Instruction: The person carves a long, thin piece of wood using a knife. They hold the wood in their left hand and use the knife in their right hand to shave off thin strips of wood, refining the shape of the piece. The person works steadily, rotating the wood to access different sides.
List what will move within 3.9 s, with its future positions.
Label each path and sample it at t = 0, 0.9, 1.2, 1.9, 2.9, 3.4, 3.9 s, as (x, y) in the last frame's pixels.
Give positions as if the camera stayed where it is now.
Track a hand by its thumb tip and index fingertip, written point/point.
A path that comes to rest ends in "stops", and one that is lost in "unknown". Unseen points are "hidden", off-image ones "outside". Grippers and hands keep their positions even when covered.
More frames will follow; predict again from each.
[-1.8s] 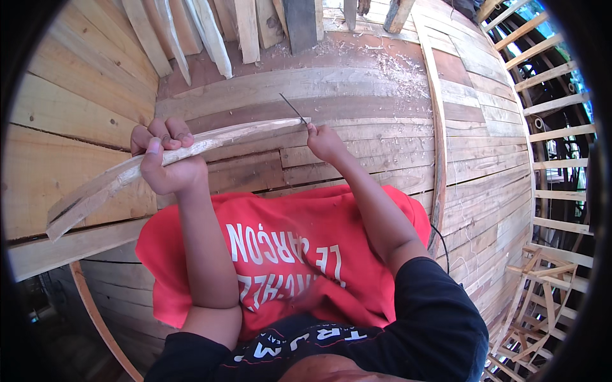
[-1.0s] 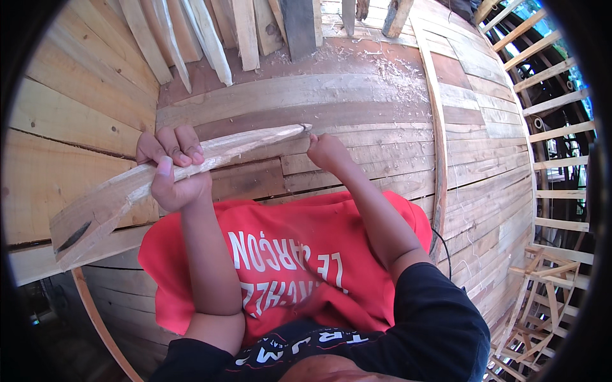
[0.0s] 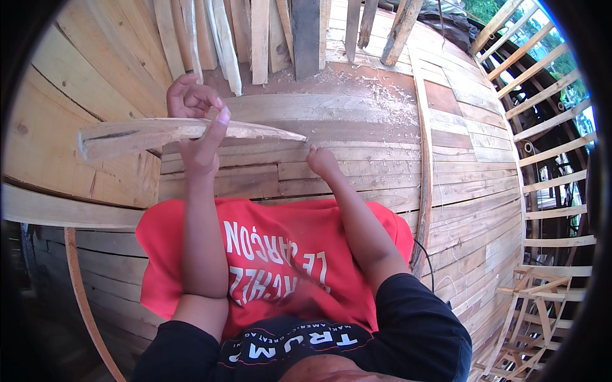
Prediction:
long tapered piece of wood: (196, 129) (246, 109) (255, 108) (246, 105) (268, 78) (346, 60) (332, 51)
carving knife: (310, 144) (314, 132) (325, 127) (323, 143) (298, 113) (328, 127) (329, 130)
left hand: (219, 111)/(197, 79) (239, 86)/(207, 64) (245, 78)/(217, 73) (208, 73)/(188, 73) (245, 32)/(207, 21) (346, 7)/outside outside
right hand: (310, 147)/(314, 157) (316, 136)/(312, 148) (325, 128)/(315, 141) (321, 140)/(316, 152) (309, 122)/(300, 133) (324, 129)/(313, 142) (326, 131)/(313, 142)

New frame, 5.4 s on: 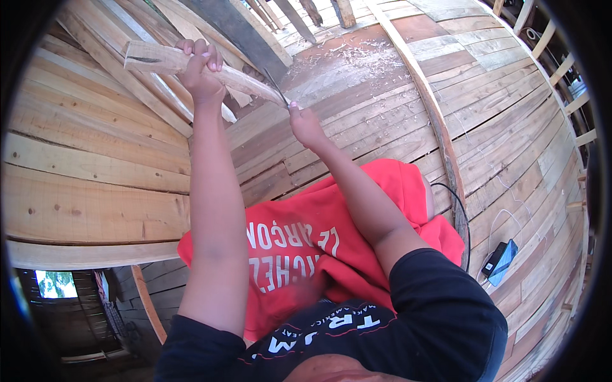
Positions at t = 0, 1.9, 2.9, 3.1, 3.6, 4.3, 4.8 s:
long tapered piece of wood: (218, 73) (203, 132) (211, 118) (205, 130) (212, 122) (206, 165) (181, 168)
carving knife: (287, 103) (272, 120) (302, 118) (284, 114) (304, 120) (289, 131) (283, 134)
left hand: (206, 54)/(190, 50) (182, 120)/(168, 125) (187, 110)/(170, 113) (184, 115)/(168, 119) (186, 117)/(170, 120) (181, 167)/(170, 173) (163, 166)/(151, 173)
right hand: (291, 103)/(292, 123) (283, 121)/(286, 132) (302, 121)/(304, 133) (293, 116)/(295, 130) (299, 120)/(303, 135) (293, 133)/(304, 146) (287, 137)/(296, 147)

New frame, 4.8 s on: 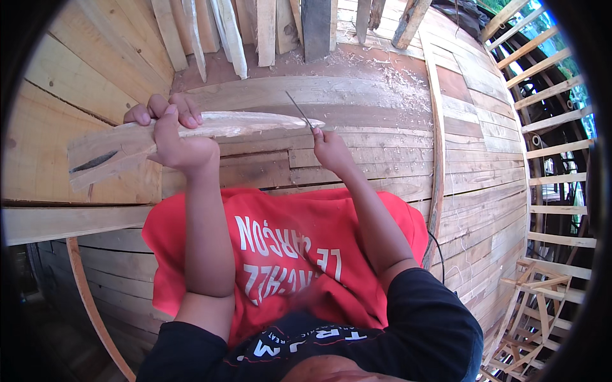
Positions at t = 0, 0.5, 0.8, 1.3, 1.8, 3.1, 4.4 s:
long tapered piece of wood: (203, 125) (204, 121) (206, 120) (205, 124) (203, 122) (125, 165) (126, 159)
carving knife: (310, 124) (309, 127) (311, 127) (321, 113) (321, 126) (280, 181) (302, 153)
left hand: (173, 108)/(149, 112) (172, 106)/(147, 116) (171, 105)/(148, 116) (172, 109)/(149, 117) (171, 105)/(149, 112) (92, 148)/(83, 170) (98, 146)/(95, 167)
right hand: (315, 130)/(315, 144) (313, 134)/(315, 146) (313, 132)/(315, 144) (322, 125)/(322, 140) (324, 127)/(328, 143) (307, 180)/(288, 171) (320, 168)/(306, 146)

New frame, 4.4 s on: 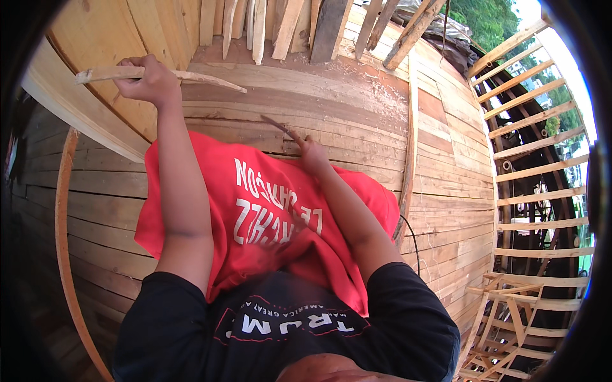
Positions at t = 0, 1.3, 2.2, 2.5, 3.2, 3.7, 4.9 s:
long tapered piece of wood: (168, 74) (170, 74) (167, 76) (170, 76) (209, 68) stops
carving knife: (294, 135) (306, 131) (328, 145) (355, 141) (374, 144) (369, 136) (359, 126)
left hand: (149, 55)/(139, 70) (151, 56)/(137, 67) (141, 60)/(128, 71) (145, 59)/(133, 71) (191, 46)/(169, 52) stops
right hand: (306, 150)/(298, 129) (328, 147)/(314, 127) (349, 161)/(336, 143) (371, 162)/(360, 145) (376, 166)/(367, 148) (371, 159)/(364, 138) (354, 140)/(356, 122)

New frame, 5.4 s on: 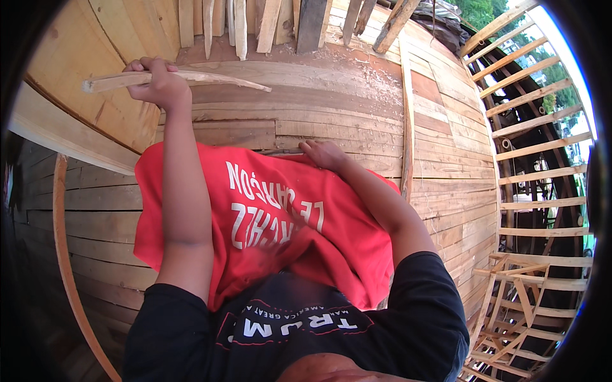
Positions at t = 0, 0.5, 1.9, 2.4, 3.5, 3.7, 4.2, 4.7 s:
carving knife: (295, 155) (321, 117) (327, 125) stops
right hand: (310, 152)/(308, 144) (313, 137)/(314, 129) (282, 151)/(272, 143) (282, 149)/(283, 150) (265, 151)/(260, 128) (265, 151)/(252, 135) (263, 151)/(251, 132) (269, 153)/(257, 149)

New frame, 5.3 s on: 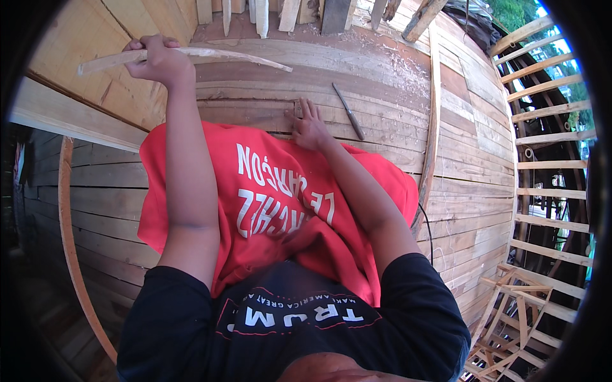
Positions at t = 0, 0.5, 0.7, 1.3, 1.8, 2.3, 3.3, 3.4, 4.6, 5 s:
long tapered piece of wood: (184, 52) (185, 50) (185, 52) (186, 53) (185, 54) (189, 54) (260, 47) (260, 47) (245, 48) (247, 48)
carving knife: (348, 112) (348, 112) (348, 112) (348, 112) (348, 112) (347, 111) (418, 130) (421, 129) (393, 155) (404, 147)
left hand: (159, 36)/(141, 45) (160, 36)/(142, 44) (160, 36)/(142, 43) (158, 37)/(142, 47) (158, 38)/(142, 47) (163, 39)/(145, 48) (239, 26)/(216, 26) (239, 26)/(215, 26) (219, 27)/(198, 29) (221, 27)/(199, 30)
right hand: (296, 131)/(289, 114) (293, 135)/(283, 125) (292, 135)/(280, 119) (293, 138)/(285, 133) (312, 115)/(310, 107) (348, 120)/(356, 116) (420, 150)/(413, 129) (423, 148)/(418, 127) (409, 166)/(395, 151) (417, 162)/(406, 146)

